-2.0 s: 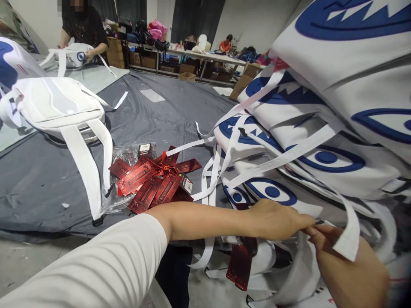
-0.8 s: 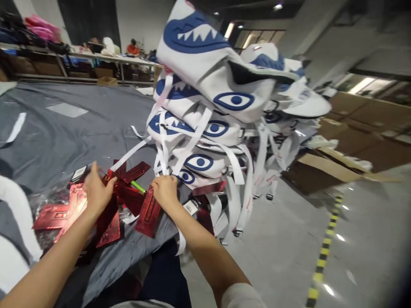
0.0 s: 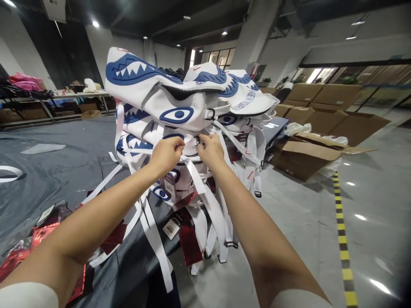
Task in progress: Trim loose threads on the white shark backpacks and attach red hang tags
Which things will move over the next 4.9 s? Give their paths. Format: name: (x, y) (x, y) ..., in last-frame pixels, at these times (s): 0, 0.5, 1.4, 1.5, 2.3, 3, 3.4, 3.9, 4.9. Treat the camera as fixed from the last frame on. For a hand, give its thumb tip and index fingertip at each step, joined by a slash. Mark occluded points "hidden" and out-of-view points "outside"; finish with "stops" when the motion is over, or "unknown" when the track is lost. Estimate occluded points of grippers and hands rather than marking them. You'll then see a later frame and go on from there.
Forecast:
red hang tag: (170, 184) (177, 178) (189, 166) (183, 169) (180, 172) (178, 172) (181, 176) (177, 174) (175, 173)
left hand: (180, 148)/(184, 148) (193, 144)/(197, 145) (193, 139)/(195, 139) (201, 143)/(202, 145) (193, 148)/(196, 150) (190, 149)/(190, 153) (193, 152)/(189, 150) (195, 151)/(194, 152) (198, 150)/(197, 150)
right hand: (202, 146)/(199, 136) (202, 145)/(198, 143) (202, 138)/(201, 140) (201, 139)/(200, 142) (202, 146)/(199, 149) (196, 147)/(193, 149) (196, 149)/(191, 149) (201, 148)/(199, 152) (204, 148)/(202, 150)

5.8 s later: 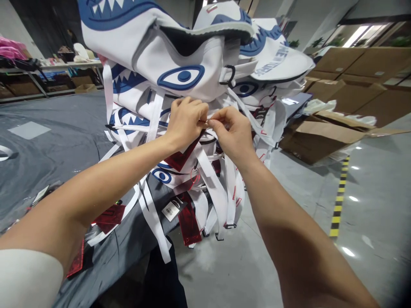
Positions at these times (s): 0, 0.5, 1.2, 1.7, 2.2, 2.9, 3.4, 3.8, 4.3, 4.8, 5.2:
red hang tag: (181, 155) (176, 158) (186, 155) (180, 158) (180, 163) stops
red hang tag: hidden hidden hidden hidden hidden (111, 195) (144, 172) (167, 130) (175, 132) (181, 137) (202, 111)
left hand: (204, 121)/(203, 122) (204, 129)/(206, 131) (203, 126)/(201, 128) (193, 123)/(186, 123) (42, 183)/(50, 173) (63, 195)/(32, 184) (144, 130)/(147, 134) (196, 78)/(203, 80) (200, 76)/(204, 78) (216, 84)/(221, 86) (207, 76)/(204, 75)

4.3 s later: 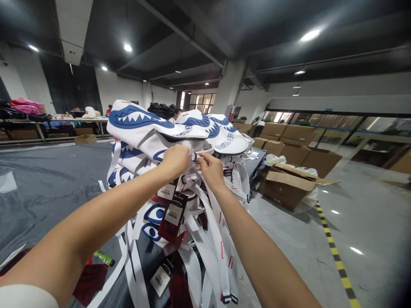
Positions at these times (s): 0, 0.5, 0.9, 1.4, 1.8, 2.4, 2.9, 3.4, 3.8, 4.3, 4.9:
red hang tag: (166, 192) (172, 196) (186, 180) (184, 180) (187, 183) (188, 185) (187, 188) (187, 187) (187, 185) (183, 188) (186, 188)
left hand: (183, 159)/(186, 159) (193, 163)/(196, 164) (187, 160)/(185, 158) (192, 160)/(191, 161) (197, 154)/(196, 157) (193, 164)/(196, 166) (191, 168)/(191, 166) (192, 166)/(192, 167) (191, 167)/(190, 165) (190, 169)/(190, 168) (190, 168)/(191, 168)
right hand: (201, 159)/(195, 156) (203, 160)/(202, 161) (217, 146)/(216, 151) (203, 148)/(203, 151) (202, 154)/(197, 155) (204, 165)/(199, 168) (201, 168)/(195, 168) (203, 168)/(199, 166) (203, 169)/(203, 164) (201, 170)/(201, 166) (199, 170)/(200, 167)

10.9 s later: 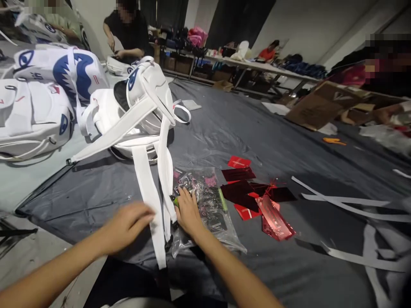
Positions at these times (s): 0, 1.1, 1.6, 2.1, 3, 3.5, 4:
green lighter: (176, 201) (194, 179) (228, 184) outside (195, 268) (201, 228) (226, 236)
white shark backpack: (146, 92) (166, 123) (171, 125) (134, 289) (129, 250) (137, 245) (149, 238)
left hand: (165, 205)/(169, 206) (172, 120)/(160, 109) unknown
right hand: (182, 203)/(179, 201) (190, 168)/(191, 173) (229, 177)/(224, 175) outside (189, 270)/(198, 248) (195, 239)/(189, 222) (219, 227)/(210, 207)

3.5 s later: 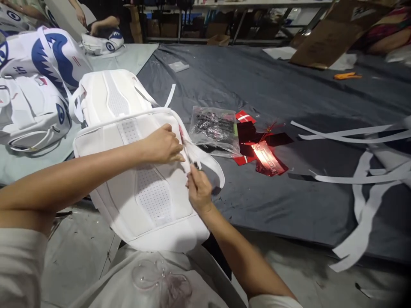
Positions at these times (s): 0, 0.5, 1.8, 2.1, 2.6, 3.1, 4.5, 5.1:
green lighter: (195, 169) (211, 162) (211, 161) (209, 158) (207, 156) (206, 156) hidden hidden
white shark backpack: (141, 180) (147, 170) (141, 158) (139, 158) (136, 157) (135, 161) (108, 257) (148, 210)
left hand: (184, 157)/(171, 150) (186, 169)/(177, 157) (182, 169)/(176, 167) (181, 168)/(175, 168) (180, 168)/(175, 168) (181, 169)/(176, 168) (162, 202)/(163, 188) (175, 172)/(178, 153)
right hand: (191, 178)/(185, 166) (204, 156)/(197, 145) (190, 157)/(187, 163) (187, 155)/(186, 163) stops

